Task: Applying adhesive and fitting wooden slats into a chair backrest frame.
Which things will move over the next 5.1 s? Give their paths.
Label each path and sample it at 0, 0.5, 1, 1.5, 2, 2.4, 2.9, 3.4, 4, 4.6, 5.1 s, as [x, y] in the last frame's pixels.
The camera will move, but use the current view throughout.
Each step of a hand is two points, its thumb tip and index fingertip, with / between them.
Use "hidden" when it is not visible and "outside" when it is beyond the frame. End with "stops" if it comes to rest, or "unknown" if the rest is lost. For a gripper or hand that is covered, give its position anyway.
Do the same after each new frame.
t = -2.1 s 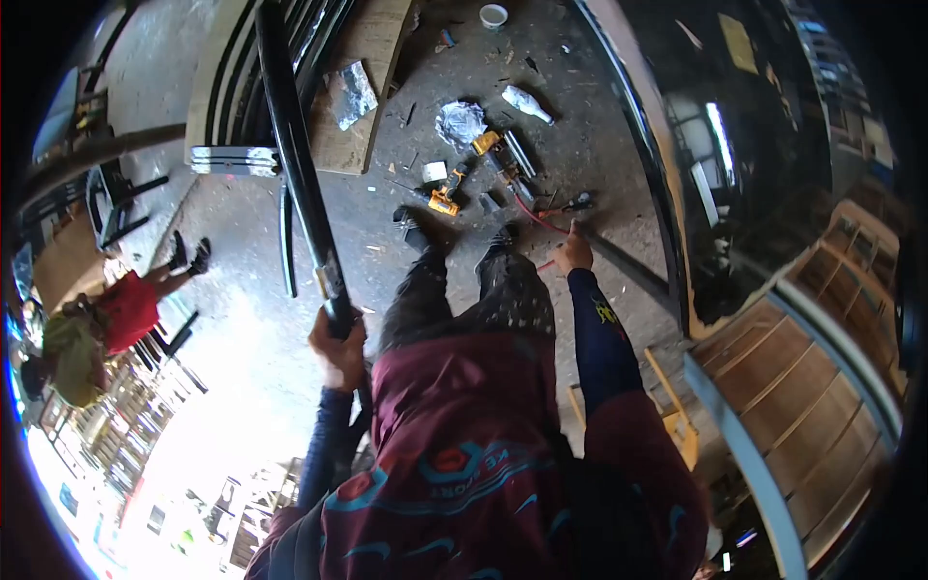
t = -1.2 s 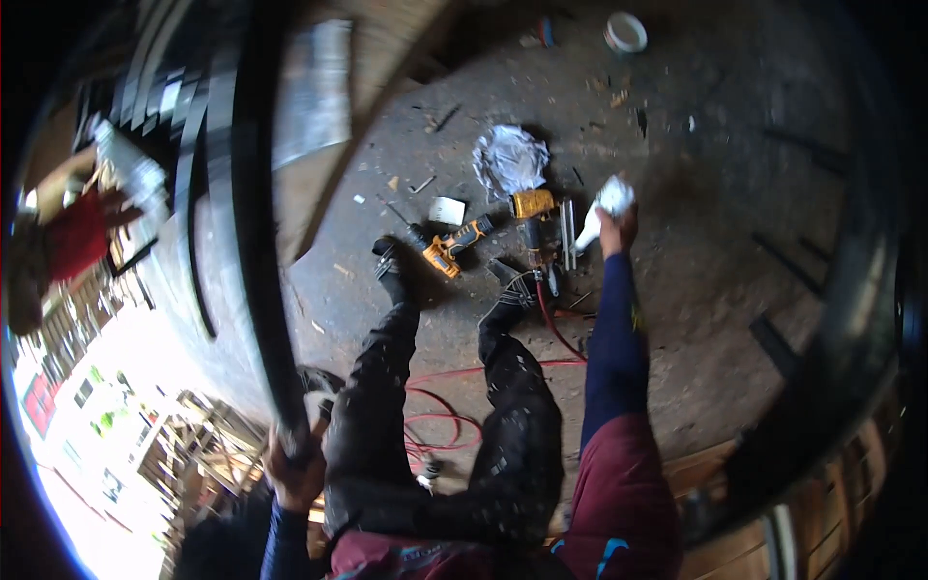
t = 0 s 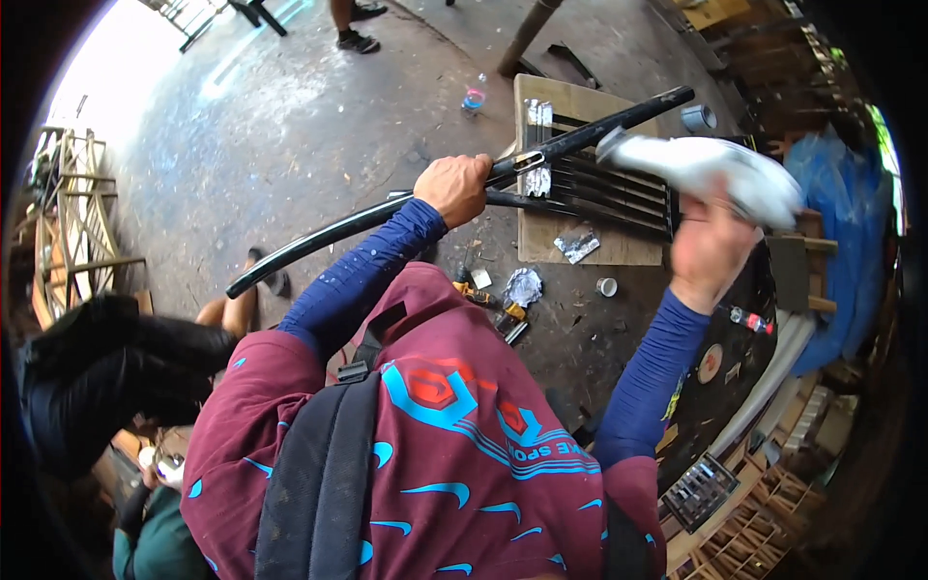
long curved black chair leg: [519, 162] [582, 183] [652, 208] [657, 229] [654, 232] [652, 232] [643, 228] [631, 229] [615, 242] [598, 246] [600, 242]
white plastic glue bottle: [710, 171] [692, 170] [764, 228] [768, 250] [768, 248] [768, 247] [760, 237] [747, 246] [742, 264] [694, 241] [728, 260]
left hand: [476, 184]/[473, 179] [547, 190]/[546, 187] [615, 209]/[618, 198] [629, 237]/[637, 221] [623, 233]/[632, 222] [623, 236]/[633, 221] [616, 218]/[618, 211] [604, 226]/[610, 214] [597, 273]/[595, 256] [576, 267]/[588, 243] [579, 262]/[586, 235]
right hand: [723, 175]/[736, 159] [707, 166]/[713, 154] [778, 229]/[786, 218] [779, 247]/[790, 240] [775, 243]/[785, 237] [772, 239]/[784, 237] [757, 231]/[770, 234] [731, 242]/[751, 241] [728, 269]/[742, 263] [682, 245]/[700, 232] [733, 263]/[743, 254]

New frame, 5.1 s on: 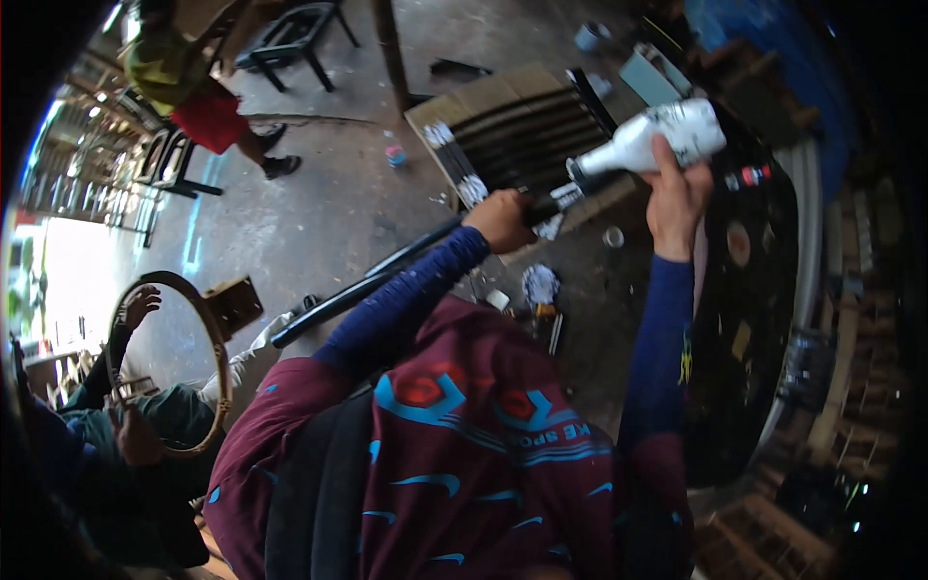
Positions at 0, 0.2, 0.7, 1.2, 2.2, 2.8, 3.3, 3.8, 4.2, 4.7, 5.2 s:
long curved black chair leg: [542, 210] [551, 210] [547, 215] [543, 204] [556, 203] [570, 216] [569, 220] [545, 228] [513, 245] [485, 323] [505, 312]
white plastic glue bottle: [655, 141] [659, 141] [650, 146] [660, 163] [691, 159] [675, 167] [641, 159] [642, 198] [587, 338] [545, 330] [564, 290]
left hand: [534, 239]/[528, 212] [540, 237]/[533, 214] [538, 246]/[532, 222] [518, 225]/[522, 209] [532, 231]/[525, 215] [546, 239]/[542, 225] [547, 240]/[543, 228] [523, 251]/[519, 236] [491, 275]/[494, 252] [477, 333]/[480, 315] [493, 325]/[499, 299]
right hand: [657, 140]/[667, 124] [656, 141]/[665, 127] [646, 153]/[652, 140] [674, 161]/[681, 148] [702, 161]/[710, 146] [676, 163]/[688, 148] [618, 172]/[644, 151] [623, 202]/[639, 187] [599, 337]/[595, 336] [538, 328]/[544, 335] [565, 336]/[581, 333]

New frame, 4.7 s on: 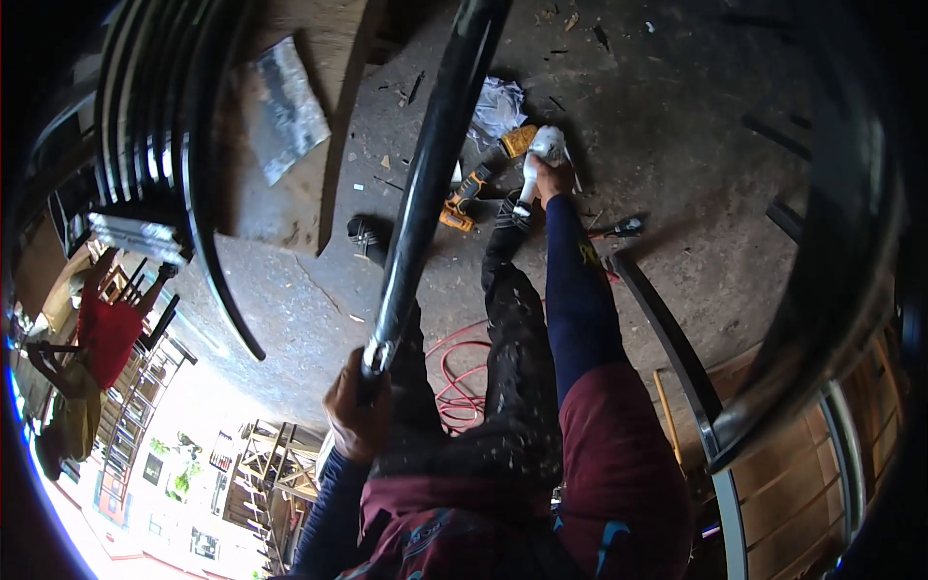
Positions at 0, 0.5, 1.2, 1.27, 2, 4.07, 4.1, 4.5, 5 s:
long curved black chair leg: [381, 345] [386, 324] [242, 443] [249, 453] [250, 429] [165, 430] stops
white plastic glue bottle: [541, 159] [522, 92] [522, 92] [522, 92] [522, 92] hidden hidden hidden hidden
left hand: [379, 376]/[360, 349] [384, 361]/[353, 324] [244, 451]/[219, 431] [251, 459]/[228, 440] [266, 435]/[250, 421] [179, 452]/[185, 448] [178, 450]/[184, 447] [172, 443]/[181, 439] [173, 440]/[181, 438]
right hand: [529, 158]/[547, 157] [569, 181]/[594, 160] [324, 479]/[227, 503] [328, 490]/[236, 514] [295, 476]/[260, 466] [79, 392]/[72, 411] [73, 388]/[65, 412] [74, 371]/[49, 378] [46, 353]/[49, 337]

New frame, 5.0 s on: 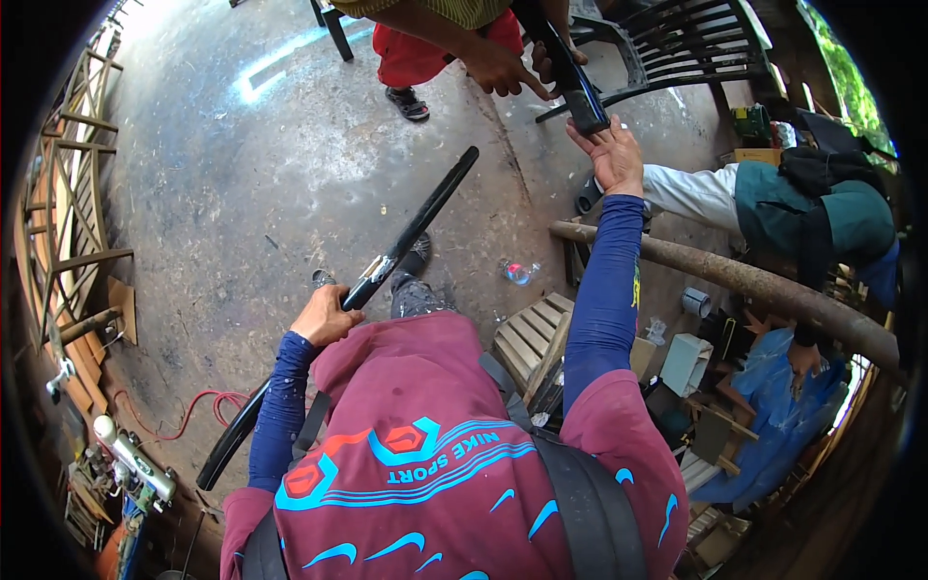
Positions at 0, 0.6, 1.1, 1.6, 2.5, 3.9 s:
long curved black chair leg: [370, 280] [381, 288] [358, 281] [368, 279] [349, 282] [361, 297]
left hand: [361, 316]/[351, 314] [366, 325]/[352, 317] [349, 323]/[335, 322] [356, 316]/[341, 313] [344, 324]/[329, 321] [351, 340]/[338, 337]
right hand: [611, 116]/[600, 111] [643, 95]/[663, 48] [594, 118]/[567, 107] [540, 102]/[547, 124] [519, 117]/[591, 119] [551, 134]/[593, 82]

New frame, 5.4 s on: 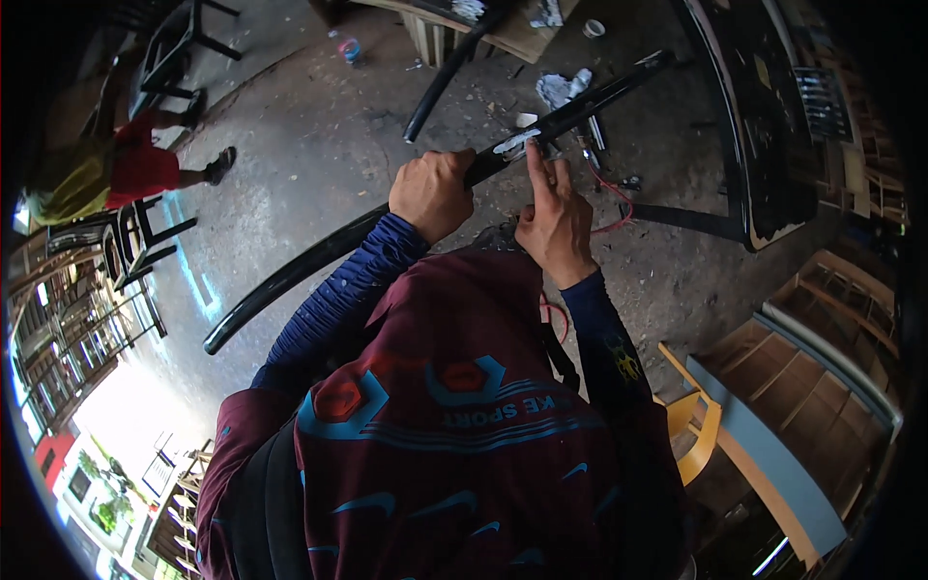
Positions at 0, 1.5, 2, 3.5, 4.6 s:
long curved black chair leg: [500, 154] [559, 124] [525, 161] [474, 103] [474, 103]
white plastic glue bottle: [579, 83] [579, 83] [579, 83] [579, 83] [560, 161]
left hand: [459, 186]/[466, 170] [549, 89]/[549, 87] [531, 145]/[533, 129] [548, 127]/[545, 118] [552, 148]/[548, 112]
right hand: [539, 208]/[537, 139] [624, 117]/[610, 77] [595, 162]/[595, 139] [507, 200]/[511, 198] [572, 131]/[567, 135]

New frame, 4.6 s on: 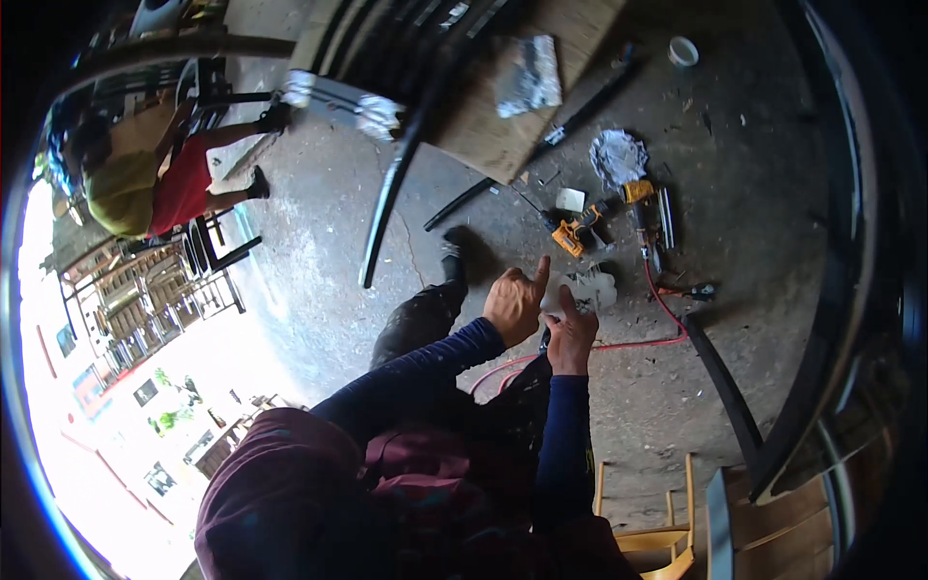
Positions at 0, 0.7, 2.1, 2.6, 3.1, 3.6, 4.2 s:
white plastic glue bottle: [583, 290] [666, 319] [451, 155] [440, 160] [534, 198] [573, 295] [558, 235]
black slatted backrest panel: [377, 36] [377, 36] [423, 25] [431, 32] [425, 21] [392, 16] [381, 37]
left hand: [537, 312]/[543, 257] [361, 100]/[373, 59] [367, 102]/[386, 68] [360, 114]/[379, 76] [376, 113]/[388, 84] [379, 118]/[393, 90] [380, 125]/[397, 94]
right hand: [571, 291]/[577, 280] [647, 365]/[671, 341] [451, 219]/[448, 200] [443, 222]/[442, 204] [476, 245]/[502, 241] [465, 258]/[507, 264] [495, 185]/[524, 193]

